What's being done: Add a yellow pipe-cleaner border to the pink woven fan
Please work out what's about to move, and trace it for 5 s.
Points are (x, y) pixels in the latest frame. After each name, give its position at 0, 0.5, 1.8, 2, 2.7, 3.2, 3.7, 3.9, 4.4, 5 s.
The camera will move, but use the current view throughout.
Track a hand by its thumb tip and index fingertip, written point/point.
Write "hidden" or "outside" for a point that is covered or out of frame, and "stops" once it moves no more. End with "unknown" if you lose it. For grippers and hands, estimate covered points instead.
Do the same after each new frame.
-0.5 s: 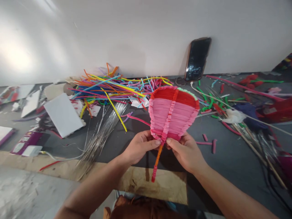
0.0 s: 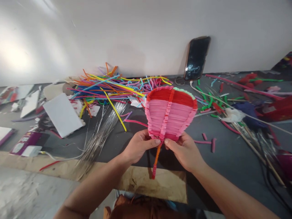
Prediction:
pink woven pipe-cleaner fan: (169, 116) (168, 116) (165, 111) (169, 110) (164, 111) (169, 114) (175, 116) (174, 116) (175, 117) (177, 119)
left hand: (162, 141)/(161, 139) (161, 139)/(162, 139) (161, 140)/(157, 136) (161, 139)/(157, 137) (158, 134)/(151, 138) (156, 132)/(153, 138) (161, 136)/(157, 142) stops
right hand: (165, 139)/(168, 136) (164, 139)/(167, 136) (170, 132)/(167, 129) (169, 131)/(168, 129) (165, 135)/(164, 140) (166, 134)/(168, 140) (164, 138)/(169, 145) (164, 137)/(166, 145) (166, 134)/(166, 140) (169, 132)/(168, 132)

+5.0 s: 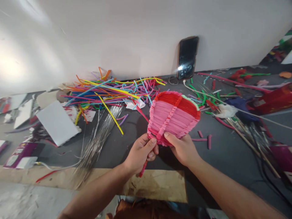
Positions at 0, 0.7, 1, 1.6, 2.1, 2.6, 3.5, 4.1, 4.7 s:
pink woven pipe-cleaner fan: (172, 119) (169, 119) (173, 120) (174, 121) (159, 113) (160, 112) (163, 114) (161, 115) (156, 113)
left hand: (157, 139)/(154, 144) (157, 138)/(152, 144) (159, 141)/(155, 146) (159, 141)/(155, 146) (149, 133)/(147, 139) (150, 133)/(147, 139) (152, 134)/(150, 141) (152, 134)/(150, 141) (149, 132)/(148, 140)
right hand: (165, 133)/(164, 133) (168, 130)/(165, 130) (172, 126)/(172, 117) (176, 122)/(176, 117) (163, 135)/(163, 137) (164, 133)/(164, 137) (160, 138)/(157, 138) (156, 140)/(157, 141) (156, 141)/(154, 137)

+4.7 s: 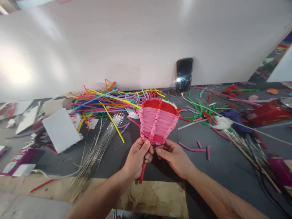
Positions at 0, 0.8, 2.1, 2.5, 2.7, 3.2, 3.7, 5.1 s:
pink woven pipe-cleaner fan: (157, 123) (167, 124) (152, 126) (153, 127) (150, 125) (151, 127) (148, 126) (147, 123)
left hand: (150, 140)/(149, 148) (157, 149)/(154, 149) (155, 145)/(156, 147) (158, 147)/(159, 150) (156, 145)/(158, 148) (159, 149)/(160, 151) (155, 144)/(155, 150) (155, 146)/(156, 145)
right hand: (157, 150)/(155, 146) (159, 148)/(160, 151) (163, 142)/(163, 150) (163, 145)/(164, 149) (164, 142)/(166, 144) (158, 146)/(159, 149) (162, 146)/(162, 145) (159, 148)/(160, 152)

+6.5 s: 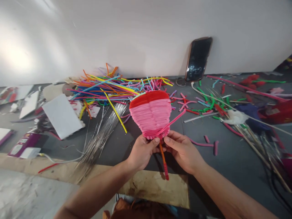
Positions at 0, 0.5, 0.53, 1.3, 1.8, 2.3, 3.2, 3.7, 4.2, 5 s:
pink woven pipe-cleaner fan: (152, 116) (156, 117) (155, 117) (158, 116) (159, 119) (161, 120) (156, 117) (155, 114) (155, 113) (159, 116)
left hand: (162, 138)/(163, 135) (164, 139)/(165, 138) (164, 139)/(165, 138) (165, 141)/(165, 139) (163, 140)/(164, 142) (163, 141)/(165, 143) (162, 140)/(163, 139) (162, 138)/(158, 137) (159, 140)/(160, 144) (158, 136)/(156, 143)
right hand: (165, 138)/(162, 135) (163, 139)/(161, 136) (163, 139)/(161, 136) (164, 140)/(164, 140) (165, 137)/(161, 139) (167, 138)/(163, 141) (161, 141)/(163, 140) (174, 134)/(173, 124) (170, 135)/(169, 136) (166, 139)/(163, 143)

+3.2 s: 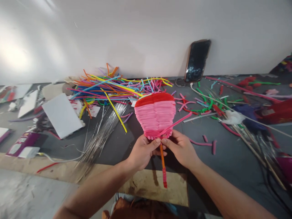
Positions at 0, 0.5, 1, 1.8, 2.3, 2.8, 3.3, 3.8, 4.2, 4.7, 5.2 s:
pink woven pipe-cleaner fan: (156, 117) (155, 113) (155, 113) (160, 115) (161, 116) (160, 116) (160, 115) (162, 117) (164, 116) (167, 118) (160, 115)
left hand: (162, 139)/(163, 138) (162, 137)/(158, 137) (159, 139)/(161, 143) (159, 135)/(156, 142) (160, 136)/(154, 143) (159, 135)/(152, 141) (158, 134)/(150, 143) (158, 133)/(154, 145) (160, 136)/(153, 149) (161, 136)/(154, 150) (157, 134)/(152, 148)
right hand: (161, 140)/(163, 139) (174, 134)/(173, 123) (170, 134)/(169, 135) (166, 138)/(164, 142) (166, 139)/(167, 145) (166, 139)/(165, 143) (165, 140)/(165, 144) (165, 140)/(162, 140) (170, 135)/(172, 146) (164, 141)/(167, 146) (165, 141)/(164, 146)

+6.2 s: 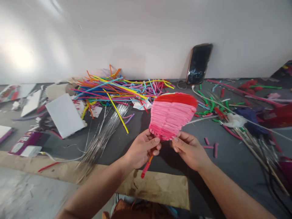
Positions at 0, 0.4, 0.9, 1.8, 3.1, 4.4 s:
pink woven pipe-cleaner fan: (171, 117) (177, 114) (185, 119) (172, 115) (157, 115) (159, 117)
left hand: (163, 139)/(159, 136) (160, 143)/(166, 133) (164, 147)/(173, 136) (160, 136)/(161, 137) (159, 136)/(160, 138) (163, 140)/(164, 140)
right hand: (172, 138)/(175, 145) (172, 136)/(173, 143) (170, 136)/(174, 135) (169, 139)/(170, 140) (173, 141)/(171, 132) (169, 138)/(175, 127)

